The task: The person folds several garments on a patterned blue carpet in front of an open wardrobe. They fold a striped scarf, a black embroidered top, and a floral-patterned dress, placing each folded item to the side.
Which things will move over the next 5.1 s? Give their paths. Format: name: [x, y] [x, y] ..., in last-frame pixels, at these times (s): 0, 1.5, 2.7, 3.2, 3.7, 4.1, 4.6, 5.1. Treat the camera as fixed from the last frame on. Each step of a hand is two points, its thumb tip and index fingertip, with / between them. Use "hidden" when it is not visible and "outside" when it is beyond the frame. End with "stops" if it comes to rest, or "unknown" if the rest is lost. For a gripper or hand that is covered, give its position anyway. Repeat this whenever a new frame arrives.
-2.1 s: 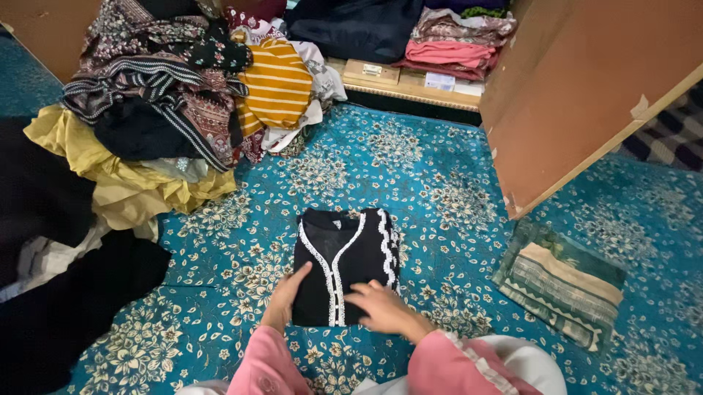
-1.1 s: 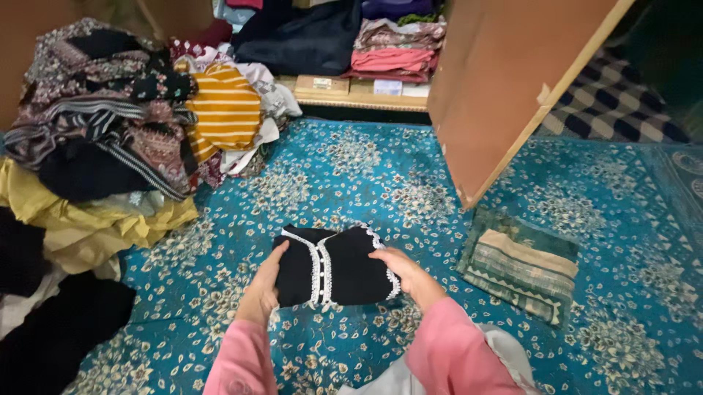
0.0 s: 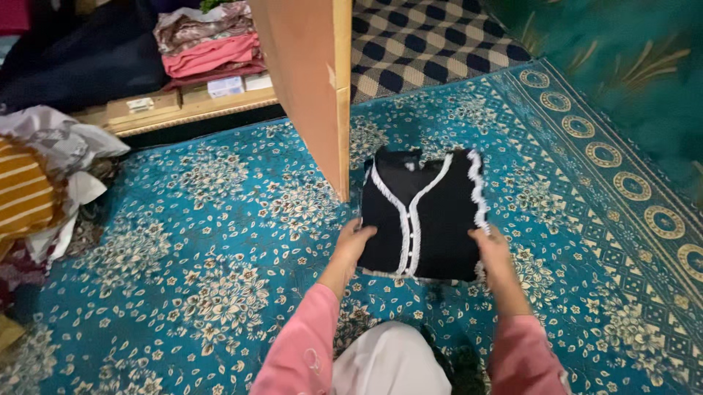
black top with white lace trim: [422, 216] [407, 226] hidden outside stops
floral scarf with striped border: outside outside outside outside outside [51, 373] [47, 362] outside
left hand: [374, 229]/[370, 220] [192, 341]/[165, 325] outside outside [19, 335]/[16, 315] [121, 391]/[92, 375] outside outside
right hand: [474, 235]/[473, 227] [405, 240]/[423, 228] outside outside [95, 350]/[83, 284] [158, 348]/[148, 334] [145, 296]/[115, 289] outside

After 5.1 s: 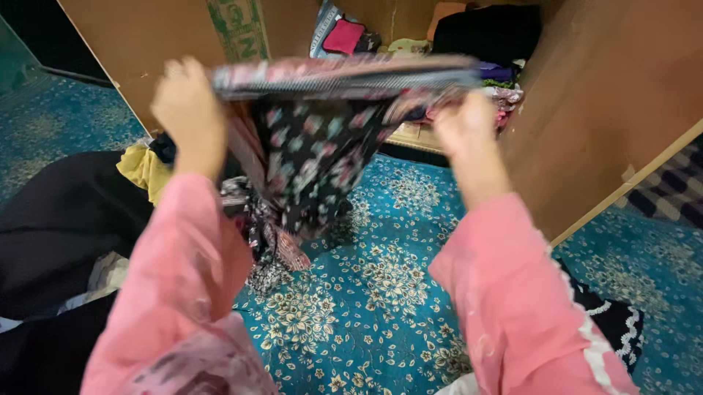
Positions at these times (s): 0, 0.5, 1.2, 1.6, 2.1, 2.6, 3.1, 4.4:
floral scarf with striped border: [324, 132] [358, 222] [358, 264] [356, 271] [356, 269] [366, 249] [373, 251] [361, 166]
left hand: [196, 78]/[190, 69] [242, 207]/[244, 189] [337, 328]/[334, 321] [330, 344]/[330, 336] [355, 328]/[353, 314] [324, 260]/[328, 255] [273, 239]/[273, 235] [139, 197]/[152, 180]
right hand: [456, 78]/[447, 69] [462, 208]/[475, 200] [383, 324]/[390, 320] [380, 351]/[393, 335] [365, 342]/[374, 302] [390, 274]/[394, 259] [505, 243]/[504, 236] [605, 180]/[602, 174]

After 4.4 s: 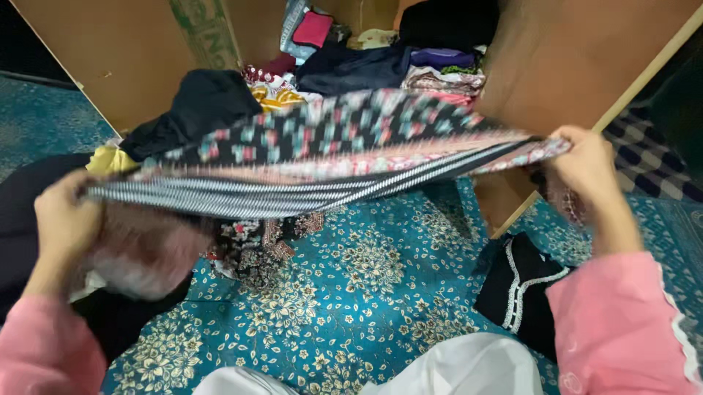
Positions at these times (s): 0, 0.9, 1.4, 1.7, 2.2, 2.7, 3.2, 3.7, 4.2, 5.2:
floral scarf with striped border: [324, 154] [342, 268] [340, 233] [339, 243] [340, 243] [316, 237] [309, 241] [302, 250] [298, 246] [327, 121]
left hand: [86, 201]/[100, 182] [181, 237]/[182, 243] [296, 233]/[285, 211] [334, 284]/[333, 279] [367, 289]/[368, 293] [373, 260]/[377, 266] [345, 286]/[342, 283] [285, 329]/[288, 320] [235, 311]/[238, 311] outside
right hand: [550, 154]/[547, 148] [473, 222]/[482, 217] [431, 220]/[440, 208] [468, 265]/[479, 260] [465, 268]/[471, 263] [378, 263]/[377, 263] [380, 253]/[370, 254] [387, 255]/[383, 254] [405, 247]/[403, 250] outside

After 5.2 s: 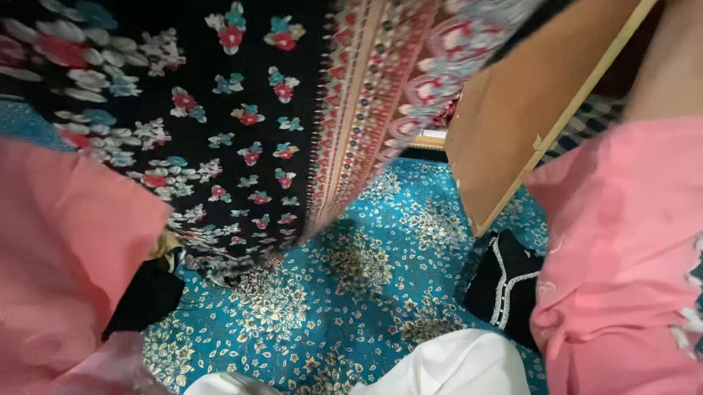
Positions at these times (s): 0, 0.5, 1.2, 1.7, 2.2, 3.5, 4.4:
floral scarf with striped border: [275, 126] [308, 157] [320, 235] [311, 249] [305, 242] [304, 214] [326, 165]
left hand: outside outside [21, 282]/[25, 268] [164, 286]/[169, 280] [238, 223]/[235, 222] [209, 232]/[200, 228] [172, 93]/[160, 90]
right hand: outside [470, 18]/[464, 22] [632, 61]/[597, 59] [468, 227]/[457, 223] [364, 194]/[364, 192] [417, 207]/[413, 211] [472, 59]/[466, 68]

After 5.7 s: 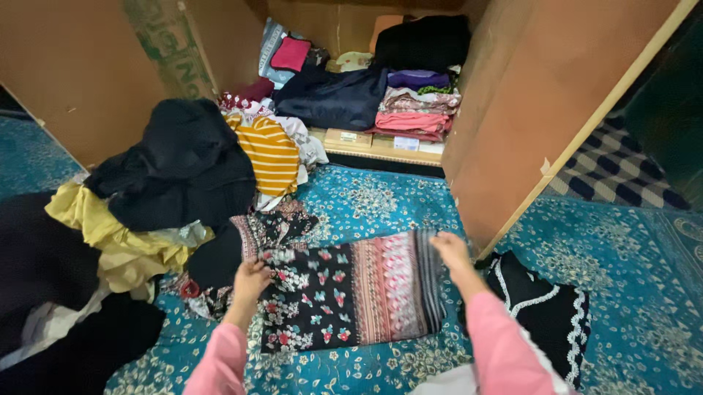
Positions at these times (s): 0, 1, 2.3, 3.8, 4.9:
floral scarf with striped border: [351, 291] [352, 286] [310, 298] [352, 295] [652, 312]
left hand: [271, 269]/[268, 259] [281, 328]/[276, 336] [288, 322]/[287, 316] [315, 273]/[309, 270] [577, 260]/[565, 258]
right hand: [427, 238]/[433, 236] [424, 299]/[432, 308] [294, 347]/[295, 324] [398, 267]/[399, 261] outside

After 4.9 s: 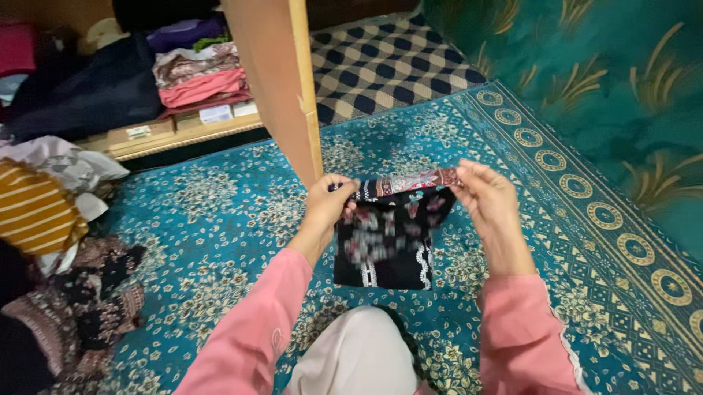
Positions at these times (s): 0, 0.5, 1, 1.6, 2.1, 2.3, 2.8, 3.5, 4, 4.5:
floral scarf with striped border: [395, 214] [382, 245] [387, 239] [380, 242] [373, 235] stops
black floral-patterned dress: [60, 318] [60, 318] [60, 318] [60, 318] [60, 318] [59, 352] [74, 350] [135, 323] [142, 325] [176, 324]
left hand: [358, 183]/[350, 186] [350, 280]/[343, 276] [381, 275]/[378, 251] [315, 308]/[319, 301] outside outside outside outside outside [30, 366]/[23, 330]
right hand: [464, 173]/[461, 164] [420, 283]/[422, 272] [393, 259]/[400, 239] [394, 256]/[399, 242] [233, 309]/[228, 294] [147, 350]/[135, 340] [133, 337]/[128, 327] [121, 309]/[126, 269] [72, 309]/[75, 310] [68, 360]/[67, 322]

